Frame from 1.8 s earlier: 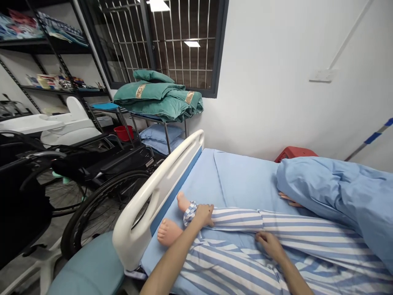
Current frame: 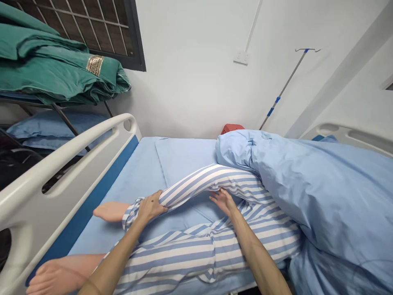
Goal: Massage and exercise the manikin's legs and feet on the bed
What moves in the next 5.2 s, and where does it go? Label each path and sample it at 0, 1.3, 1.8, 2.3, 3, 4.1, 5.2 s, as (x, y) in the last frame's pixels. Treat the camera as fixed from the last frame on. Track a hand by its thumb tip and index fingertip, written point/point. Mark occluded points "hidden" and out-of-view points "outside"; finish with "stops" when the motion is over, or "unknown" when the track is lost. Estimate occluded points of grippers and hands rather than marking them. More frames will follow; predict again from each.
manikin leg in striped pajamas: (206, 177) (205, 192) (205, 194) (204, 196) (201, 198) stops
left hand: (164, 207)/(162, 197) (147, 206)/(151, 191) unknown
right hand: (220, 190)/(218, 189) (208, 200)/(209, 200) (204, 212)/(205, 213) (192, 219)/(192, 218) (156, 186)/(156, 194) (161, 178)/(162, 186) (187, 176)/(189, 185)

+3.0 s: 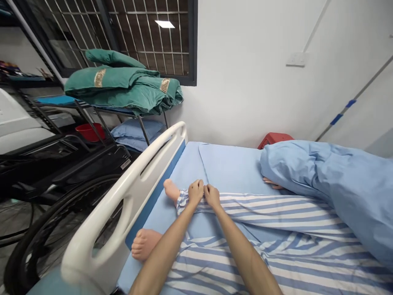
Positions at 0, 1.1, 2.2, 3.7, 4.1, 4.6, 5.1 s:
left hand: (199, 183)/(202, 188) (209, 183)/(211, 191) (222, 180)/(223, 189) (246, 184)/(249, 193) (254, 187)/(256, 192) (256, 186)/(259, 194) (264, 189)/(265, 189)
right hand: (205, 186)/(204, 194) (211, 179)/(211, 188) (234, 182)/(235, 191) (258, 186)/(258, 196) (262, 184)/(259, 194) (267, 187)/(267, 196) (270, 185)/(268, 193)

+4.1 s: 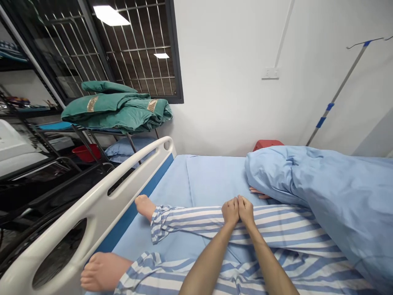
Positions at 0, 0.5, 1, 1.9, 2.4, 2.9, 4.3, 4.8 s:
left hand: (235, 197)/(238, 204) (236, 197)/(241, 205) (246, 199)/(248, 200) unknown
right hand: (239, 194)/(238, 205) (246, 197)/(248, 207) (248, 194)/(249, 204) (257, 193)/(258, 203) (264, 193)/(260, 204) (280, 190)/(280, 201) (269, 206)/(268, 211) (191, 201)/(192, 209)

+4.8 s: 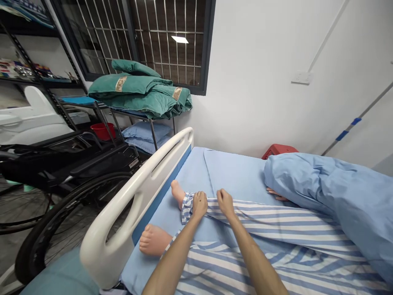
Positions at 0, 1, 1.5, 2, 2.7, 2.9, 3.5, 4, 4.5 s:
manikin leg in striped pajamas: (253, 218) (248, 214) (247, 215) (247, 214) (250, 215) (249, 214) (249, 214) (249, 214) (249, 211)
left hand: (203, 195)/(206, 198) (204, 190)/(205, 194) (204, 188)/(206, 193) (205, 190)/(207, 193) (210, 188)/(212, 193) (209, 189)/(211, 194) (217, 186)/(218, 193) (219, 188)/(220, 195) (225, 188)/(226, 194)
right hand: (219, 191)/(219, 199) (205, 189)/(206, 196) (208, 186)/(207, 194) (207, 186)/(207, 195) (213, 186)/(213, 194) (212, 186)/(212, 194) (221, 186)/(220, 194) (226, 188)/(226, 196) (231, 186)/(232, 194)

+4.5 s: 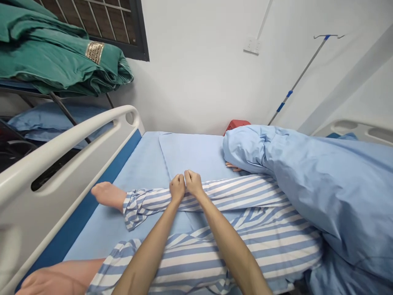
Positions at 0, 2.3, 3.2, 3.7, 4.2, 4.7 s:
left hand: (180, 176)/(182, 184) (231, 170)/(234, 177) (221, 169)/(222, 177) (155, 186)/(157, 192) unknown
right hand: (186, 173)/(187, 182) (234, 168)/(234, 175) (253, 168)/(248, 174) (227, 175)/(224, 180) (157, 182)/(157, 192) (167, 178)/(169, 187)

